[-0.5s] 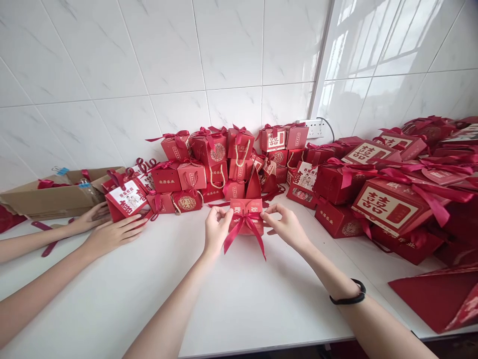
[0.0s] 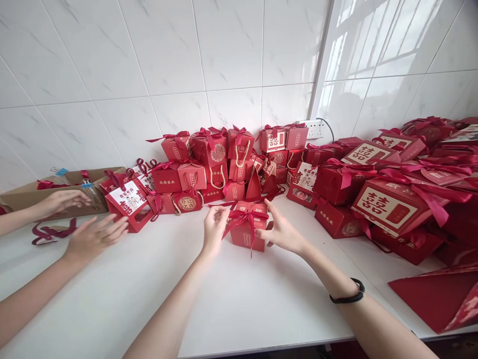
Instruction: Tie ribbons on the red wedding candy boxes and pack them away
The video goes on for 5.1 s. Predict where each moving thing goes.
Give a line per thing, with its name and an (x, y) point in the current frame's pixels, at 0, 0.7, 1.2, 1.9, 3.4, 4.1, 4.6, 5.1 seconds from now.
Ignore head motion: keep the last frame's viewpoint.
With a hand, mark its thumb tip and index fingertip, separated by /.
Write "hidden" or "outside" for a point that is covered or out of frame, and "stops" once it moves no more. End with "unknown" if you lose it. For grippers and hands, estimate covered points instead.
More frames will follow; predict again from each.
red candy box with cream double-happiness label: (248, 225) (268, 213) (248, 225) (249, 213) hidden outside hidden hidden
left hand: (229, 210)/(225, 211) (233, 211)/(236, 212) unknown
right hand: (253, 227)/(264, 199) (280, 200)/(271, 210) (259, 229)/(263, 193) (258, 234)/(267, 193) unknown

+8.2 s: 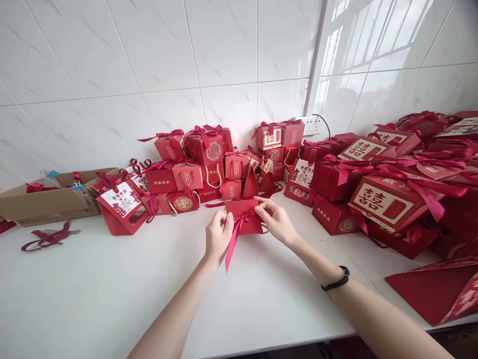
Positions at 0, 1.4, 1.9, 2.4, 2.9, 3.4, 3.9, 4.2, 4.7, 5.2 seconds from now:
left hand: (230, 215)/(224, 228) (240, 215)/(226, 204) (243, 215)/(225, 204) (242, 216)/(226, 205) (246, 219)/(226, 206) (243, 221)/(229, 201) (243, 221)/(244, 212) (243, 220)/(247, 223) (244, 220)/(248, 223) (249, 226)/(247, 230)
right hand: (256, 206)/(257, 215) (252, 222)/(261, 231) (254, 240)/(259, 253) (265, 206)/(271, 218) (256, 210)/(258, 216) (257, 207)/(259, 214) (256, 207)/(259, 215) (256, 207)/(260, 215) (256, 208)/(260, 217) (258, 206)/(262, 213)

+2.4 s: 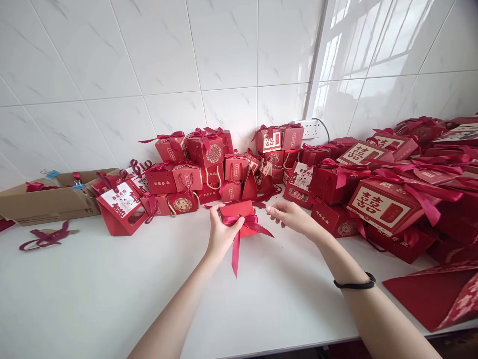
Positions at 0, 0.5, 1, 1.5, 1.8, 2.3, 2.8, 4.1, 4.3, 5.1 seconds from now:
left hand: (241, 218)/(225, 207) (245, 221)/(225, 207) (242, 223)/(229, 202) (242, 223)/(243, 214) (242, 222)/(246, 225) (243, 222)/(246, 225) (248, 228)/(246, 232) (235, 217)/(231, 217) (236, 215)/(229, 221) (231, 216)/(229, 222)
right hand: (264, 208)/(269, 220) (255, 212)/(257, 219) (256, 209)/(258, 217) (255, 209)/(258, 217) (255, 209)/(259, 217) (255, 210)/(258, 219) (257, 208)/(261, 216) (255, 210)/(261, 216) (254, 211)/(262, 216) (255, 209)/(263, 219)

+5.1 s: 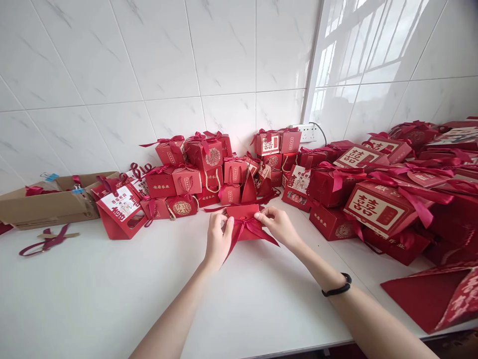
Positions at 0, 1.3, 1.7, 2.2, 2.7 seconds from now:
red candy box with bow and gold cord handle: (243, 221) (244, 221) (244, 221) (242, 222) (282, 180)
left hand: (230, 219)/(228, 225) (230, 219)/(229, 226) (230, 219)/(230, 227) (216, 214)/(221, 217) (224, 224)/(227, 221)
right hand: (254, 212)/(262, 222) (256, 212)/(261, 222) (256, 211)/(261, 221) (251, 241)/(250, 203) (291, 209)/(308, 153)

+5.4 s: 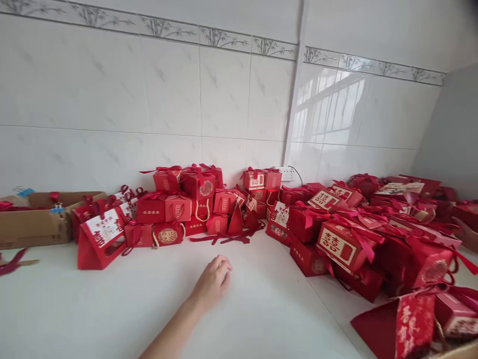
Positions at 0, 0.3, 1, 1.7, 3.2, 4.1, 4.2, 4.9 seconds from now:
red candy box with round gold emblem and bow: (199, 184) (199, 184) (199, 187) (224, 260) (225, 256) stops
left hand: (225, 272)/(232, 273) (222, 271)/(229, 269) (224, 274)/(227, 269) (194, 241)/(200, 242) (222, 274)/(214, 290) (213, 252)/(208, 257) (212, 251)/(207, 259) (210, 248)/(209, 252)

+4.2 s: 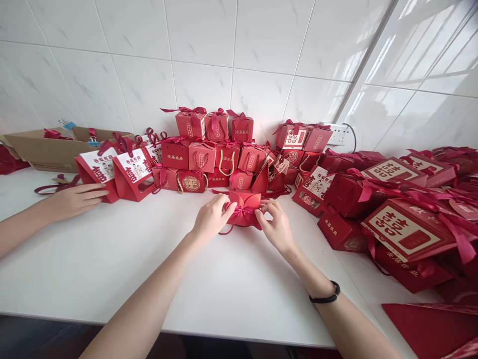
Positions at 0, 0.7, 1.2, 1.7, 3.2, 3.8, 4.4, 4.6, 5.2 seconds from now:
left hand: (234, 202)/(228, 208) (232, 199)/(230, 202) (234, 200)/(230, 204) (233, 201)/(230, 205) (238, 207)/(233, 207) (244, 216)/(235, 228) (235, 217)/(229, 221) (226, 216)/(221, 218) (237, 197)/(232, 205)
right hand: (257, 208)/(262, 217) (261, 204)/(264, 213) (262, 203)/(264, 212) (263, 202)/(265, 211) (267, 199)/(268, 208) (269, 198)/(271, 205) (269, 197)/(270, 206) (268, 198)/(270, 206) (265, 200)/(266, 208)

